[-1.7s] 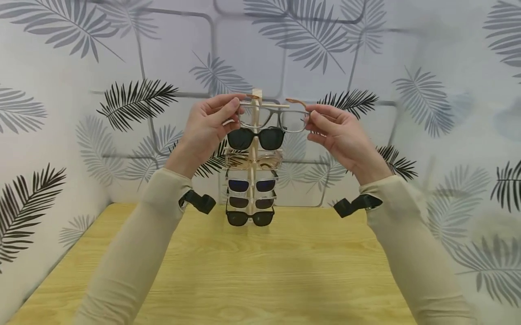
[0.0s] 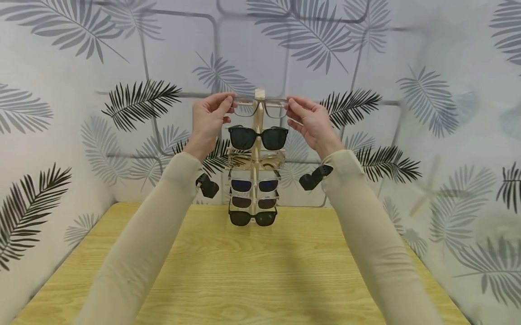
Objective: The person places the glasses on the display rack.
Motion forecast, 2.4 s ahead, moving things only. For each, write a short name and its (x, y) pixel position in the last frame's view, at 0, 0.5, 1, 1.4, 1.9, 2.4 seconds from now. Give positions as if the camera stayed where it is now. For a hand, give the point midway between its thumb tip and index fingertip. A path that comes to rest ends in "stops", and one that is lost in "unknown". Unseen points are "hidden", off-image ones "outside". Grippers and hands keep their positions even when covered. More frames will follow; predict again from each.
left hand: (238, 101) (238, 106) (238, 109) (237, 107) (230, 113) (229, 136)
right hand: (287, 104) (285, 107) (286, 108) (290, 107) (292, 117) (293, 137)

